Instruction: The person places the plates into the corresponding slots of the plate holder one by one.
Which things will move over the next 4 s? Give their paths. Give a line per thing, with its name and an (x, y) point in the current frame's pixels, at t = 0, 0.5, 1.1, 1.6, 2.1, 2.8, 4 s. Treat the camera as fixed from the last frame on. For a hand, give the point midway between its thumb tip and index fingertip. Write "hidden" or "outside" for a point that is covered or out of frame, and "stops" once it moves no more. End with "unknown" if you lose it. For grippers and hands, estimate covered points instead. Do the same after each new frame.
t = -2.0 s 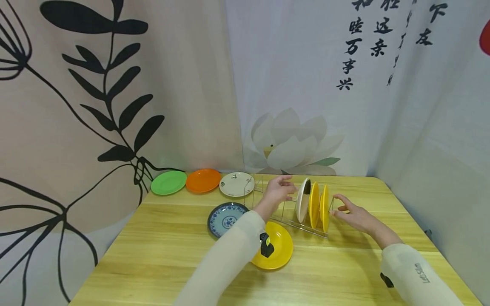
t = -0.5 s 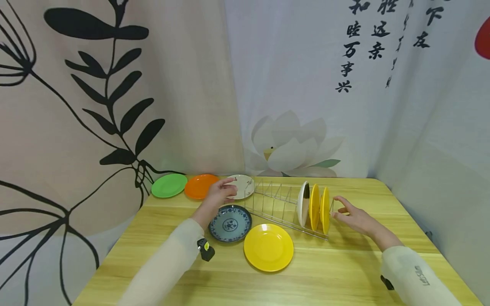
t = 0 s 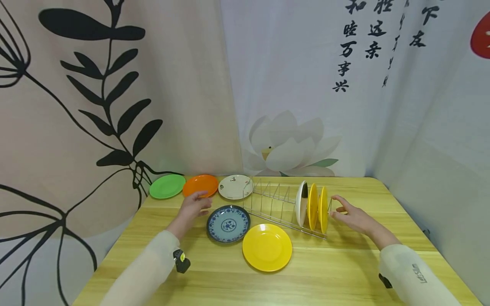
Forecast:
blue patterned plate: (228, 224) (228, 224) (228, 224) (228, 223) (228, 222) (227, 224) (208, 208)
left hand: (205, 196) (196, 211) (204, 217) (206, 216) (207, 214) (206, 215) (188, 198)

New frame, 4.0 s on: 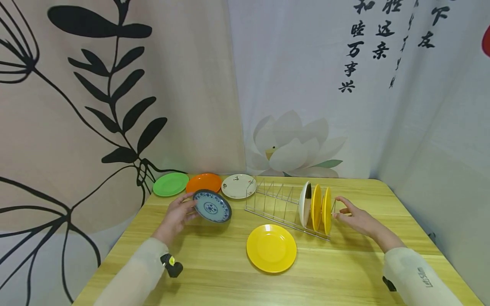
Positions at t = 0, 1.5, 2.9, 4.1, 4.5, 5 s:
blue patterned plate: (212, 207) (245, 175) (286, 182) (294, 201) stops
left hand: (191, 197) (224, 166) (270, 170) (280, 181) (274, 180) (260, 181)

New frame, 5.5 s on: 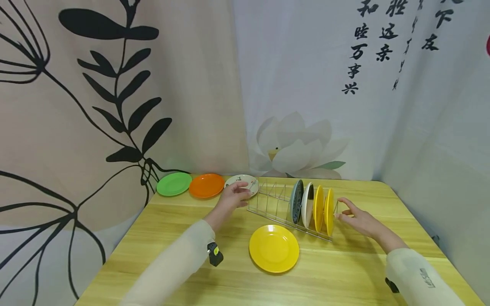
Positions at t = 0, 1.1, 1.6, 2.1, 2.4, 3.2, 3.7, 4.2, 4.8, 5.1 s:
yellow plate: (274, 248) (274, 248) (274, 248) (276, 247) (278, 246) (268, 243) (265, 244) (260, 235) (252, 214) (252, 203)
left hand: (246, 188) (242, 232) (246, 236) (250, 232) (255, 230) (247, 229) (245, 229) (243, 219) (232, 201) (231, 191)

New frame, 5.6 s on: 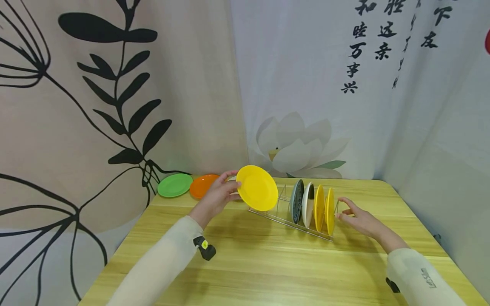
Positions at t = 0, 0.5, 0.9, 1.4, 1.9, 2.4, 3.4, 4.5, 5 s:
yellow plate: (257, 188) (268, 177) (273, 179) (283, 186) (286, 198) stops
white plate with small floral motifs: (239, 187) (239, 187) (239, 187) (239, 187) (239, 187) (239, 187) (239, 187) (238, 176) (239, 174)
left hand: (236, 178) (249, 167) (258, 168) (271, 173) (277, 181) (261, 178) (213, 186) (222, 191) (224, 191)

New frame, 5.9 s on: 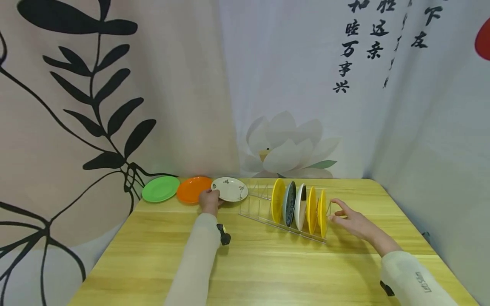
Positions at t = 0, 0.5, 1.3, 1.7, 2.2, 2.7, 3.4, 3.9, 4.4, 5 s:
white plate with small floral motifs: (230, 190) (224, 193) (229, 196) (225, 195) (220, 196) (216, 183) (227, 171) (244, 173) (255, 178) (262, 183)
left hand: (212, 191) (206, 193) (209, 195) (206, 193) (200, 191) (195, 180) (205, 168) (224, 167) (237, 170) (247, 174)

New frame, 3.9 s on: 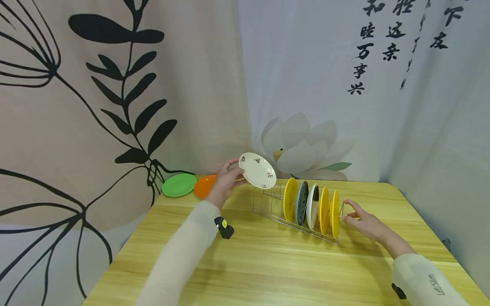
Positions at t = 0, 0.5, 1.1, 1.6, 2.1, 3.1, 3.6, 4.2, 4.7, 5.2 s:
white plate with small floral motifs: (257, 171) (267, 176) (275, 182) (278, 186) (279, 196) stops
left hand: (238, 165) (250, 169) (260, 172) (269, 176) (270, 183) (245, 178) (212, 180) (189, 193) (191, 194) (196, 193)

